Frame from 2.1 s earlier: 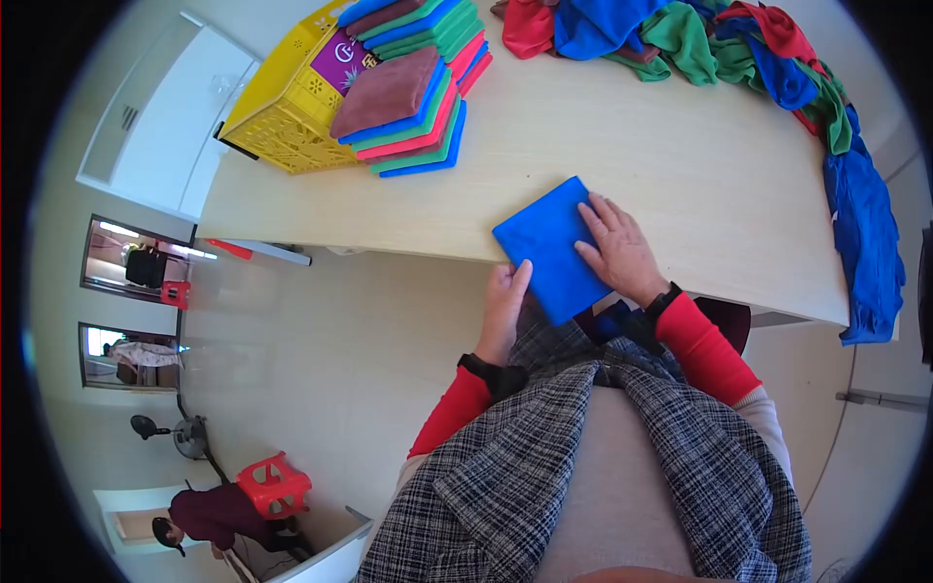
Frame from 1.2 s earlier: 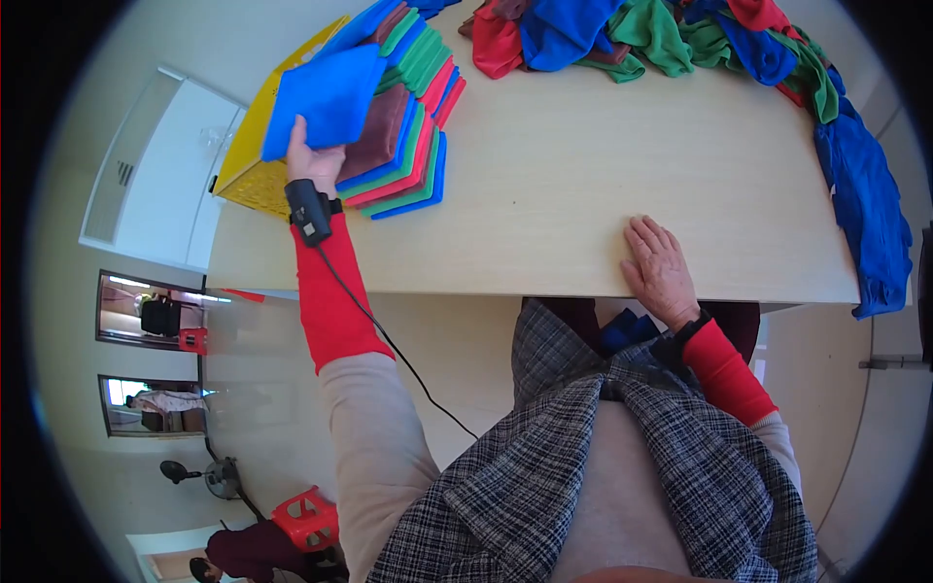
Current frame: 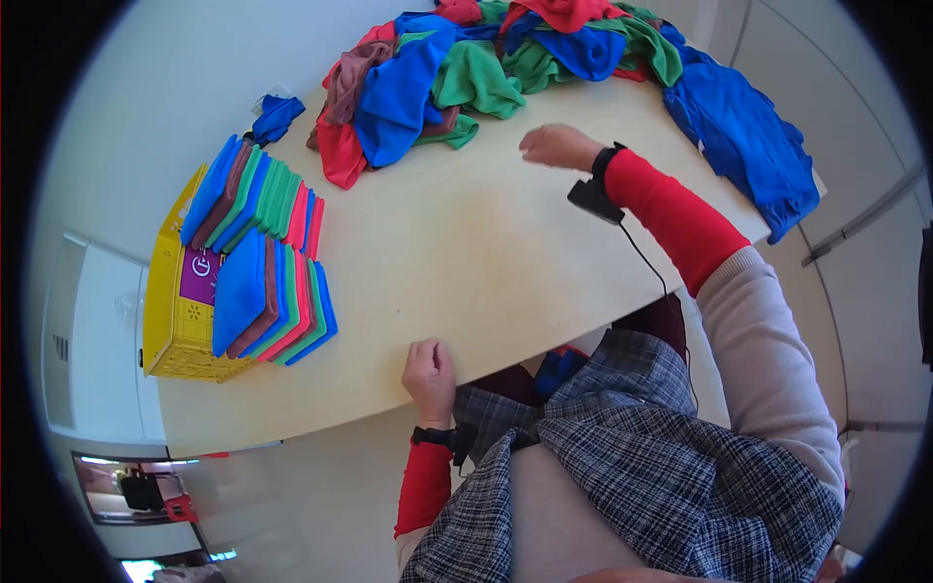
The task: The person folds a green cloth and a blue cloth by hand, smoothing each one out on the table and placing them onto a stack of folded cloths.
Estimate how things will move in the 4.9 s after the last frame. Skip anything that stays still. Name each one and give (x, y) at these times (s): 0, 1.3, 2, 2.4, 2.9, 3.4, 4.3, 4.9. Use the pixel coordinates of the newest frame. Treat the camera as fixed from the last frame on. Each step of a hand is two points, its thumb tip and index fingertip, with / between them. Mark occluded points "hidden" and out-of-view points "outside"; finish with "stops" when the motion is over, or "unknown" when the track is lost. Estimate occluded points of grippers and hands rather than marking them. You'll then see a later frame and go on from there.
green cloth: (477, 79) (486, 60) (510, 253) (485, 291) (481, 282) (500, 218) (493, 161) (520, 256)
left hand: (438, 346)/(438, 347) (437, 345)/(434, 342) (482, 302)/(461, 295) (446, 310)/(450, 307) (363, 308)/(362, 322) (252, 280)/(244, 275) (221, 218)/(215, 209) (354, 364)/(353, 353)
right hand: (522, 158)/(523, 154) (495, 12)/(494, 18) (473, 167)/(478, 173) (475, 291)/(490, 280) (569, 229)/(569, 235) (699, 65)/(690, 65) (729, 32)/(713, 22) (725, 214)/(714, 211)

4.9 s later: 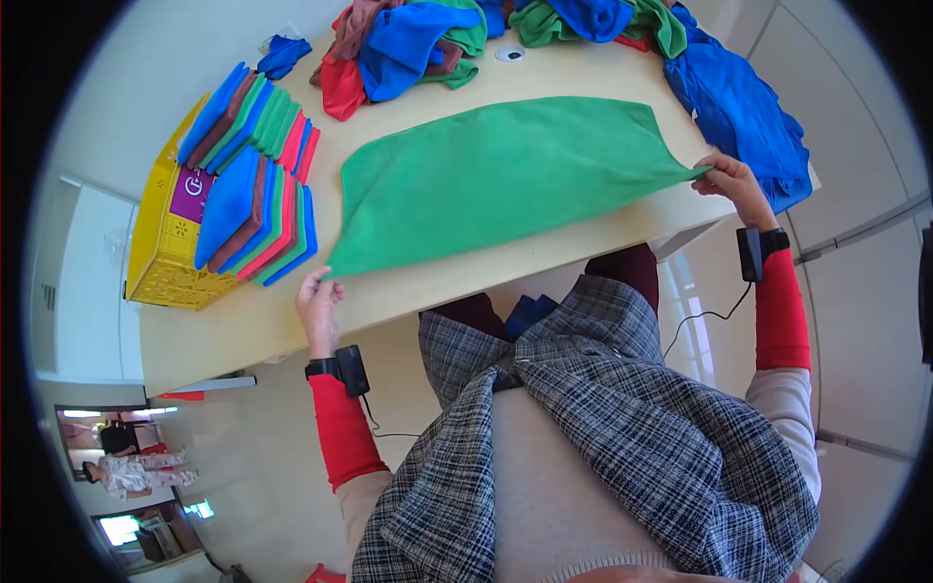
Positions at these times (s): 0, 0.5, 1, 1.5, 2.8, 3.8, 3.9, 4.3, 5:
green cloth: (499, 178) (488, 205) (480, 230) (478, 232) (441, 159) (466, 126) (479, 128) (501, 47) (491, 191)
left hand: (327, 278)/(328, 268) (339, 251)/(329, 239) (436, 204)/(414, 178) (434, 205)/(420, 181) (263, 255)/(248, 257) (253, 140)/(252, 130) (291, 103)/(288, 97) (330, 53)/(325, 46) (475, 295)/(473, 285)
right hand: (708, 169)/(697, 165) (617, 155)/(608, 152) (455, 200)/(437, 184) (447, 202)/(428, 182) outside outside/(595, 3) (600, 5)/(594, 8) (649, 30)/(650, 18) (498, 288)/(497, 281)

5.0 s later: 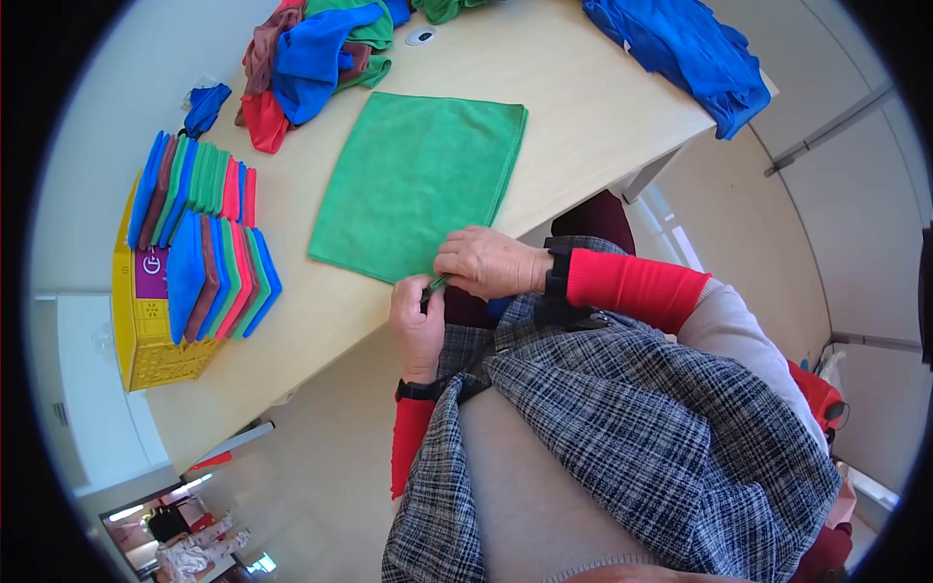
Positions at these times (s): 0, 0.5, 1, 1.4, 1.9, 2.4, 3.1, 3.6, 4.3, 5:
green cloth: (423, 182) (401, 199) (388, 200) (341, 191) (322, 92) (412, 184) (421, 194) stops
left hand: (438, 292)/(432, 282) (391, 314)/(384, 309) (338, 317)/(332, 312) (180, 296)/(172, 290) (187, 215)/(182, 210) (359, 313)/(354, 306) (404, 237)/(378, 209) (376, 259)/(347, 236) (361, 169)/(338, 155) (326, 204)/(300, 200)
right hand: (456, 279)/(453, 272) (517, 167)/(507, 165) (511, 138)/(508, 134) outside outside (538, 189)/(533, 183) (414, 234)/(411, 191) (498, 168)/(499, 129) (393, 149)/(391, 120) (470, 96)/(480, 71)

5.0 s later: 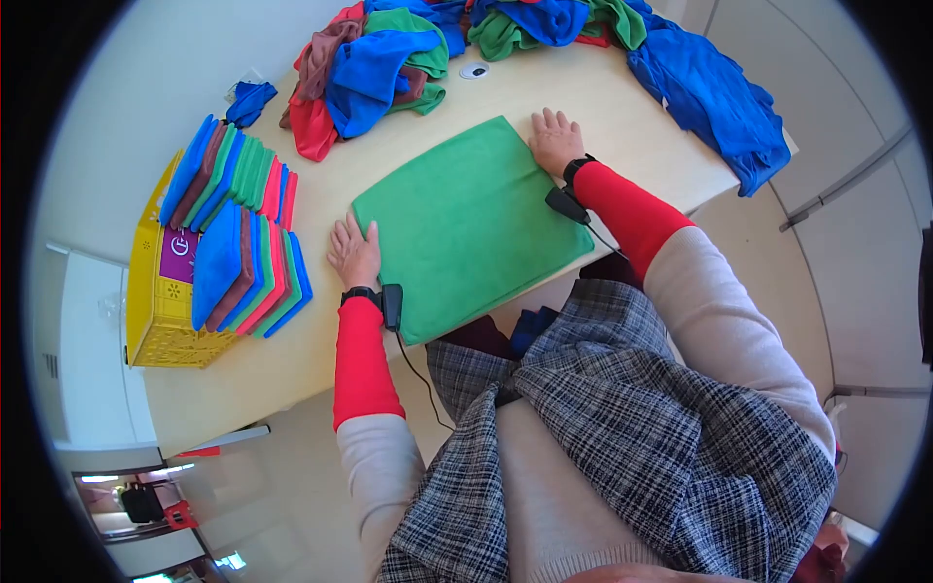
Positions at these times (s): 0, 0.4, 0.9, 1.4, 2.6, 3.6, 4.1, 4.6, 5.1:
green cloth: (466, 226) (466, 226) (466, 226) (466, 226) (454, 234) (461, 237) (440, 249) stops
left hand: (372, 221)/(345, 212) (430, 233)/(405, 210) (402, 256)/(377, 237) (417, 348)/(419, 324) (369, 266)/(350, 254) (383, 314)/(360, 298) (383, 320)/(358, 306) stops
right hand: (522, 138)/(532, 115) (476, 211)/(480, 173) (542, 196)/(547, 161) (571, 272)/(551, 226) (528, 176)/(533, 162) (560, 214)/(548, 199) (566, 216)/(554, 202) (564, 214)/(550, 200) (573, 211)/(567, 201)

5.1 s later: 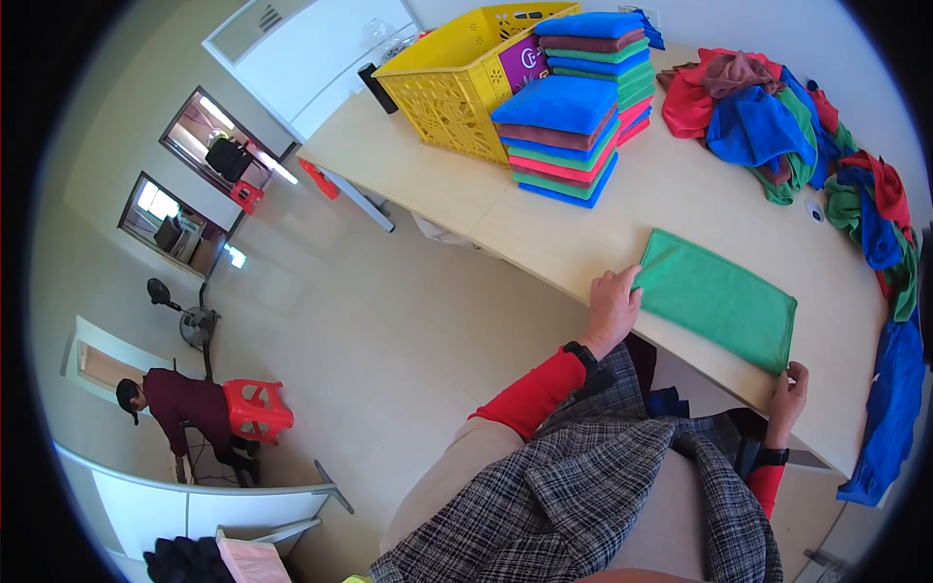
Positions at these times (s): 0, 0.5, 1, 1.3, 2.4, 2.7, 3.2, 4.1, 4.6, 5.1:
green cloth: (717, 297) (717, 297) (729, 311) (730, 315) (719, 314) stops
left hand: (639, 293)/(638, 267) (637, 293)/(639, 272) (637, 294)/(638, 273) (638, 297)/(640, 273) (679, 294)/(680, 259) (659, 271)/(654, 238) (701, 297)/(709, 267) (684, 285)/(681, 253) unknown
right hand: (786, 375)/(790, 365) (780, 373)/(782, 371) (785, 379)/(787, 379) (791, 374)/(794, 374) (760, 339)/(780, 321) (776, 337)/(795, 321) (732, 308)/(749, 286) (769, 336)/(788, 319) (740, 319)/(755, 300) unknown

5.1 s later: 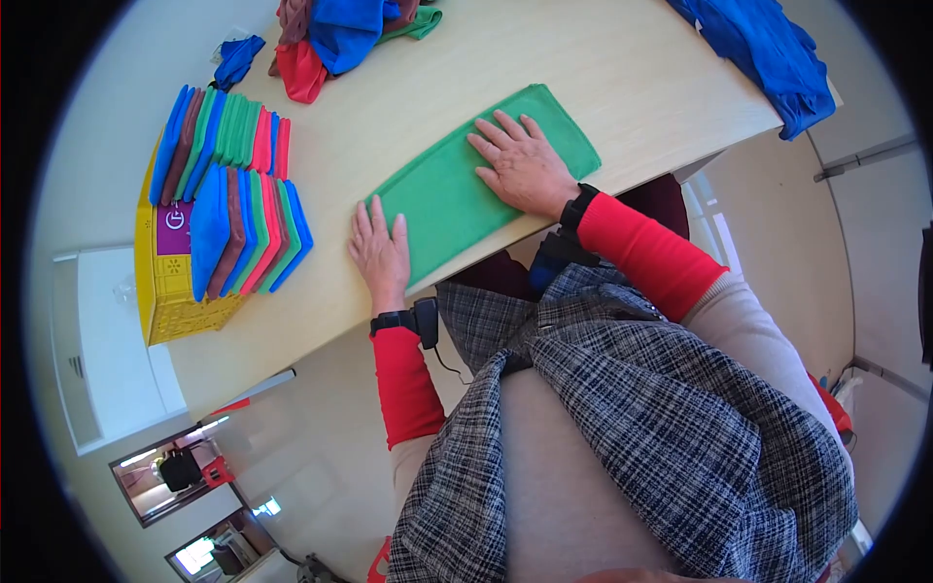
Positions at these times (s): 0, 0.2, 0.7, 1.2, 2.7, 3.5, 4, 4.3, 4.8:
left hand: (401, 218)/(373, 197) (392, 217)/(360, 199) (470, 201)/(448, 167) (468, 205)/(443, 172) (487, 190)/(470, 160) (413, 213)/(393, 189) (389, 228)/(369, 211) (428, 211)/(405, 183) (406, 223)/(381, 203)

